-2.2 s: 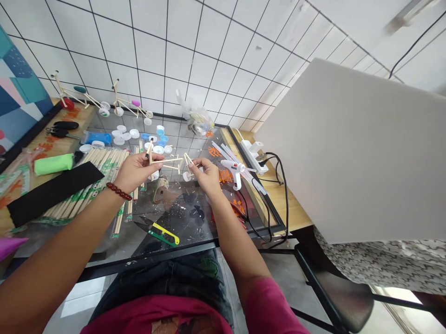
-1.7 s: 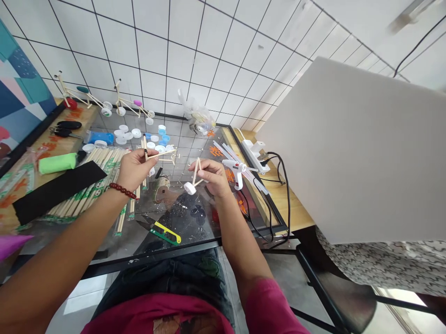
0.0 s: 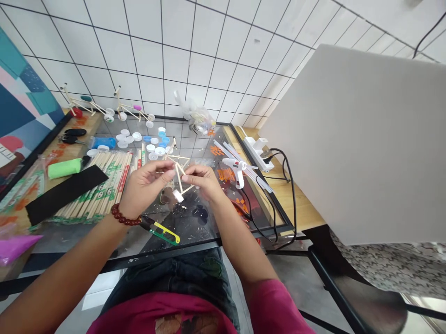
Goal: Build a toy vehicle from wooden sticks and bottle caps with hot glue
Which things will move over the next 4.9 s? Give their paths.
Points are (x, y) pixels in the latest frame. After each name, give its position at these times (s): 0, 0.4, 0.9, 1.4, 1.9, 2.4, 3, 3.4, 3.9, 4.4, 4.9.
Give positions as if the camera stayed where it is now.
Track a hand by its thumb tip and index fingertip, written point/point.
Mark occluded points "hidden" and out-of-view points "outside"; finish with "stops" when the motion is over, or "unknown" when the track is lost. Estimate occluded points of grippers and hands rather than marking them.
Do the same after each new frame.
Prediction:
triangular stick axle with two white cap wheels: (181, 182) (177, 193) (181, 193) (183, 203) (180, 197) (180, 195) (174, 185) (173, 184) (172, 182) stops
left hand: (174, 173)/(172, 167) (177, 181)/(172, 180) (176, 183)/(174, 181) (178, 191)/(179, 190) (174, 187)/(179, 183) (171, 186)/(172, 174) (176, 183)/(170, 186) (175, 181)/(170, 186) (176, 180)/(170, 186) (172, 178)/(168, 183) (172, 178)/(168, 183)
right hand: (179, 178)/(185, 178) (170, 189)/(177, 187) (176, 181)/(178, 189) (176, 198)/(176, 200) (174, 192)/(174, 195) (174, 188)/(174, 192) (177, 187)/(175, 190) (175, 186)/(175, 189) stops

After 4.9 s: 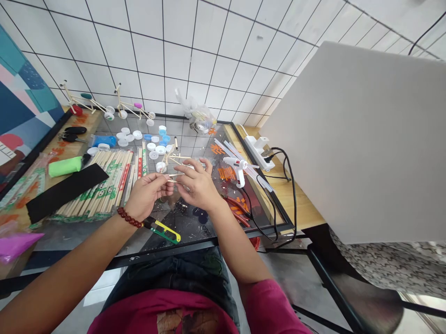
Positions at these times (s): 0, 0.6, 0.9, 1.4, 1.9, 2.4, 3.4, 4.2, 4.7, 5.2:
wooden stick frame with handlebar and one cap wheel: (174, 158) (174, 158) (174, 158) (174, 158) (174, 158) (174, 158) (176, 157) (160, 158) stops
triangular stick axle with two white cap wheels: (175, 178) (177, 176) (177, 176) (179, 175) (179, 179) (179, 178) (194, 163) (191, 161) stops
left hand: (174, 176)/(169, 182) (174, 177)/(169, 180) (173, 176)/(169, 180) (173, 175)/(169, 180) (170, 176)/(167, 180) (175, 175)/(168, 182) (177, 158)/(172, 147) (163, 158)/(158, 158) (165, 159)/(161, 162) (166, 160)/(162, 162)
right hand: (178, 183)/(175, 184) (178, 182)/(176, 183) (178, 180)/(179, 182) (178, 181)/(178, 183) (177, 184)/(176, 184) (174, 184)/(174, 184) (194, 168)/(194, 172) (189, 164)/(189, 168) (188, 168)/(188, 171) (187, 169)/(188, 172)

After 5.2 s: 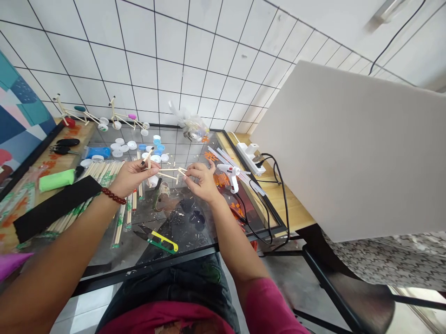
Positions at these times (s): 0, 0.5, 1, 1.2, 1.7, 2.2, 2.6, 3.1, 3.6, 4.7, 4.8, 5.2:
left hand: (162, 170)/(157, 171) (160, 169)/(157, 171) (162, 170)/(157, 173) (162, 170)/(157, 172) (162, 170)/(159, 172) (162, 170)/(159, 171) (162, 169)/(158, 171) (163, 168)/(160, 168) (158, 184)/(157, 167) (153, 186)/(151, 158) stops
right hand: (182, 177)/(184, 181) (180, 177)/(179, 180) (181, 177)/(176, 181) (179, 178)/(175, 181) (179, 178)/(177, 180) (178, 180)/(185, 178) (180, 179)/(182, 178) (180, 179)/(178, 172) (176, 180)/(174, 173) (201, 168)/(193, 158) (200, 172)/(194, 169) (198, 170)/(195, 169)

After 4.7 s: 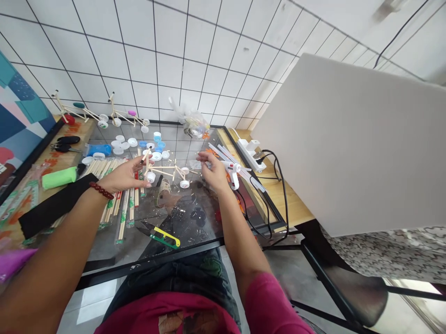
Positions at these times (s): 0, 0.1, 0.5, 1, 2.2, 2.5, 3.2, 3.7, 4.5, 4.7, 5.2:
left hand: (154, 184)/(151, 155) (154, 182)/(151, 154) (154, 182)/(151, 155) (154, 179)/(156, 166) (158, 178)/(157, 167) (156, 178)/(156, 166) (152, 173)/(147, 158) (157, 169)/(157, 169) (156, 170)/(156, 171) (156, 169)/(155, 171) (157, 169)/(155, 167)
right hand: (201, 165)/(193, 155) (201, 169)/(195, 166) (199, 167)/(196, 166) (176, 178)/(174, 170) (174, 173)/(175, 168) stops

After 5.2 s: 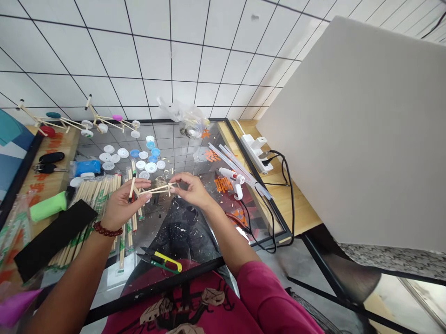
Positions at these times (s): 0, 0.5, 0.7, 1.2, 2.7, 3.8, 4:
white hot glue gun: (234, 178) (234, 178) (234, 178) (234, 178) (233, 178) (197, 183) (194, 183)
left hand: (151, 194)/(150, 189) (152, 201)/(148, 183) (152, 204)/(148, 184) (151, 205)/(145, 182) (150, 202)/(137, 173) (154, 206)/(138, 174) (154, 204)/(136, 172)
right hand: (169, 190)/(169, 184) (171, 191)/(169, 186) (171, 191)/(169, 186) (171, 193)/(169, 182) (229, 189)/(233, 186) (197, 191)/(192, 187) (194, 190)/(189, 186)

